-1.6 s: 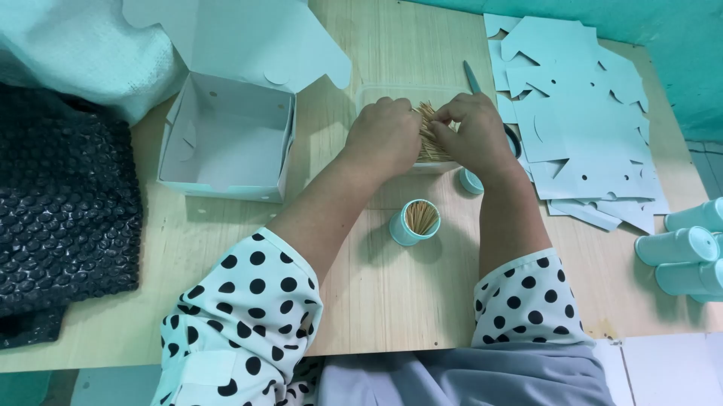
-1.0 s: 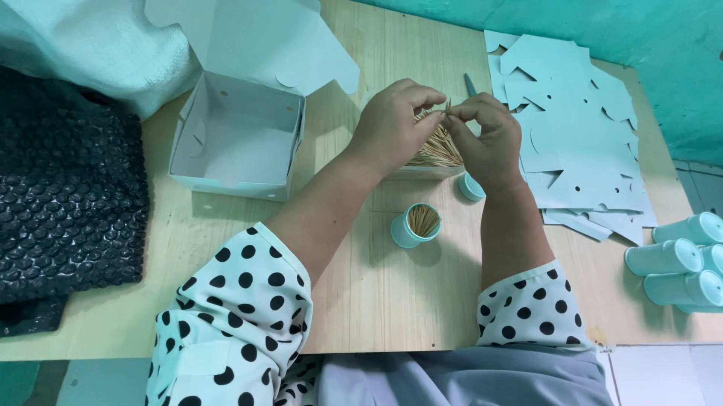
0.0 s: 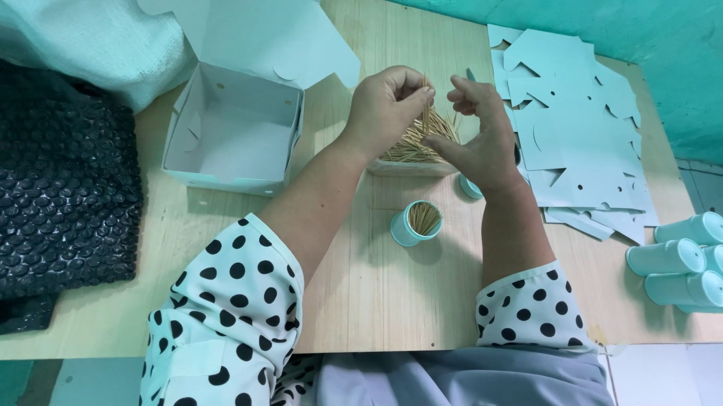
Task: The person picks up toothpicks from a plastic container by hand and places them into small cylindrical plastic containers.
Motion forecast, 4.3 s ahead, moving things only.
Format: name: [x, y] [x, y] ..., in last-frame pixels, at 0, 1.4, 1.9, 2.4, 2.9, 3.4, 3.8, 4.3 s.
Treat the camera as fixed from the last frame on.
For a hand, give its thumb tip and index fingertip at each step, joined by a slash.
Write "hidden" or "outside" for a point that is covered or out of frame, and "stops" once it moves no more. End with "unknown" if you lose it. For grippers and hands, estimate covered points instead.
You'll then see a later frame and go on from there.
small bunch of toothpicks: [427, 109] [442, 186] [445, 208] [437, 214] [436, 214] [438, 211] hidden hidden
left hand: [431, 90]/[432, 98] [448, 179]/[449, 177] [448, 213]/[446, 215] [434, 213]/[429, 212] [425, 208]/[428, 208] [423, 204]/[433, 201] [425, 208]/[432, 201] [436, 134]/[451, 132]
right hand: [422, 139]/[455, 82] [459, 189]/[463, 150] [447, 206]/[451, 201] [438, 205]/[445, 205] [436, 207]/[441, 203] [445, 199]/[442, 196] [463, 192]/[444, 203] [471, 142]/[466, 133]

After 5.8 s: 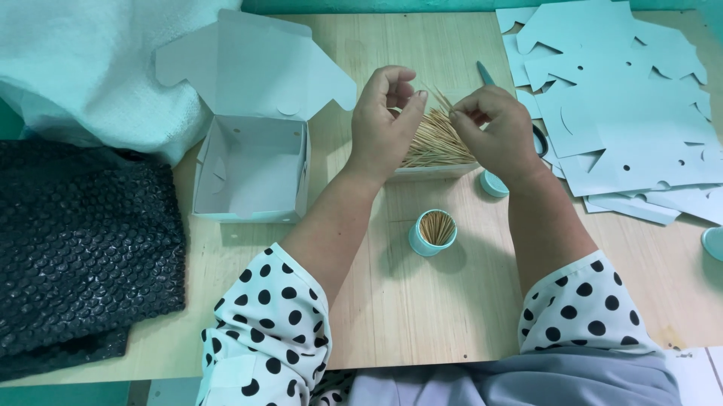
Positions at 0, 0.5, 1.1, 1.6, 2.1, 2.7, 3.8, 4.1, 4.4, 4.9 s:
small bunch of toothpicks: [445, 105] [433, 106] [437, 118] [447, 124] [450, 126] [446, 128] [452, 216] [449, 218] [442, 222] [437, 219]
left hand: [423, 96]/[415, 79] [438, 101]/[439, 109] [448, 109]/[438, 128] [456, 127]/[452, 135] [458, 133]/[442, 150] [451, 133]/[456, 132] [456, 220]/[458, 222] [454, 220]/[450, 223] [431, 217]/[433, 218] [414, 203]/[430, 206]
right hand: [454, 114]/[454, 119] [441, 117]/[441, 117] [439, 169]/[452, 85] [441, 158]/[449, 90] [442, 166]/[450, 85] [434, 159]/[445, 98] [458, 216]/[460, 210] [450, 214]/[454, 214] [443, 212]/[447, 213] [441, 212]/[441, 209]

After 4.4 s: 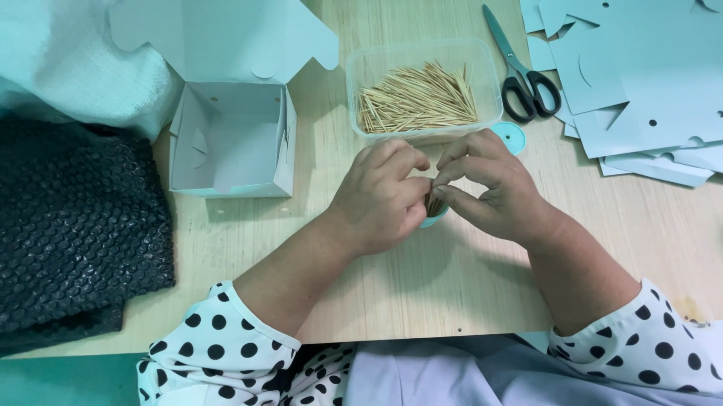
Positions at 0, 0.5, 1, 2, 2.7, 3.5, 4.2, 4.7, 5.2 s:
small bunch of toothpicks: hidden hidden hidden hidden hidden [434, 57] [418, 66] [429, 74] [426, 70]
left hand: [420, 191]/[423, 191] [402, 176]/[419, 178] [410, 173]/[420, 181] [401, 102]/[411, 102] [411, 92]/[392, 120] [404, 65]/[415, 55] [412, 63]/[422, 60] [435, 85]/[440, 85] [419, 73]/[428, 73]
right hand: [434, 185]/[437, 186] [433, 184]/[432, 181] [453, 171]/[440, 173] [442, 95]/[434, 106] [441, 105]/[442, 101] [455, 74]/[448, 72] [445, 69]/[444, 64] [430, 73]/[427, 70] [428, 78]/[426, 58]

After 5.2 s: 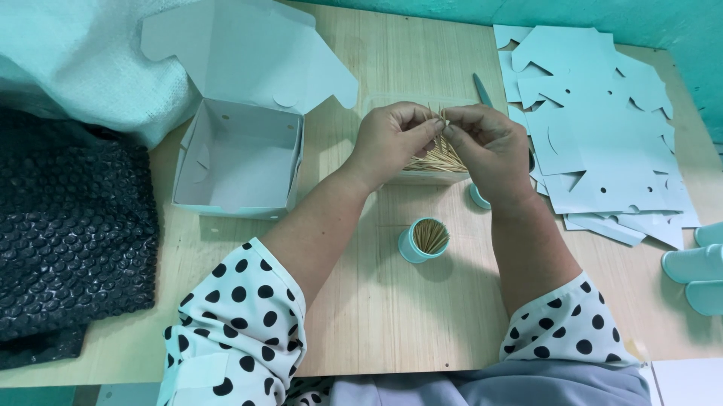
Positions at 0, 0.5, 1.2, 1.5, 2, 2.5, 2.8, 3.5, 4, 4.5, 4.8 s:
small bunch of toothpicks: [442, 122] [431, 119] [431, 116] [433, 124] [444, 139] [441, 223] [449, 231] [442, 238] [429, 231] hidden hidden
left hand: [436, 123]/[441, 124] [432, 115]/[434, 114] [436, 106]/[442, 105] [438, 114]/[443, 119] [449, 136]/[455, 139] [450, 230]/[446, 236] [448, 239]/[445, 241] [428, 238]/[435, 232] [409, 220]/[429, 212] [412, 216]/[423, 196] [410, 212]/[415, 186]
right hand: [443, 129]/[444, 112] [433, 136]/[436, 115] [432, 131]/[437, 114] [423, 163]/[445, 88] [436, 175]/[445, 98] [447, 249]/[460, 189] [456, 235]/[452, 218] [443, 230]/[452, 229] [431, 226]/[441, 227] [453, 200]/[453, 195] [447, 153]/[442, 148]

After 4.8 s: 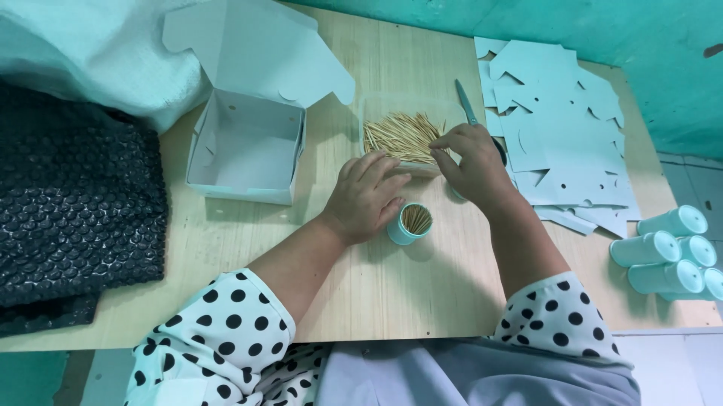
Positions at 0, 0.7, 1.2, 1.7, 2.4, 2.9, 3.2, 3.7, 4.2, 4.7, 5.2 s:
small bunch of toothpicks: hidden hidden hidden [431, 132] [435, 131] [448, 135] [443, 162] [439, 182] [442, 185] [445, 201] [440, 211]
left hand: [403, 199]/[407, 177] [400, 197]/[403, 182] [397, 196]/[400, 183] [395, 194]/[399, 184] [413, 156]/[413, 155] [446, 142]/[447, 131] [445, 158]/[446, 159] [447, 168]/[443, 170] [446, 187]/[447, 184] [443, 205]/[450, 203] [436, 213]/[445, 213]
right hand: [435, 150]/[431, 145] [424, 146]/[423, 140] [426, 138]/[426, 135] [429, 133]/[427, 130] [439, 133]/[437, 131] [443, 143]/[440, 147] [437, 170]/[440, 170] [414, 207]/[451, 131] [416, 227]/[450, 145] [452, 200]/[454, 181] [446, 202]/[450, 202]

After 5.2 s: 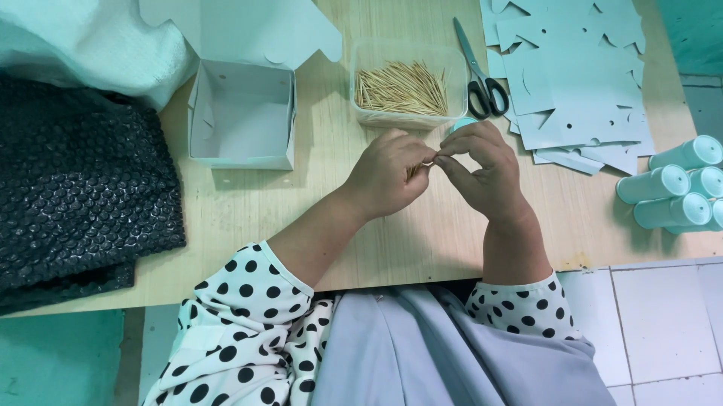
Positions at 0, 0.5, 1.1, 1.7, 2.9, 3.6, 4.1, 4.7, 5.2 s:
small bunch of toothpicks: [430, 162] [412, 171] hidden hidden hidden hidden hidden hidden hidden
small bunch of toothpicks: hidden hidden hidden hidden [419, 52] [416, 59] [412, 58] [401, 58] [433, 72]
left hand: [427, 165]/[436, 165] [377, 200]/[378, 206] [384, 201]/[382, 207] [419, 101]/[438, 85] [398, 62]/[403, 48] [414, 62]/[414, 52] [412, 58]/[413, 57] [399, 48]/[402, 48] [439, 76]/[435, 73]
right hand: [435, 154]/[439, 153] [417, 164]/[419, 160] [420, 155]/[418, 149] [438, 92]/[435, 89] [431, 73]/[427, 71] [420, 75]/[416, 75] [418, 76]/[415, 77] [425, 72]/[423, 69] [423, 112]/[440, 12]

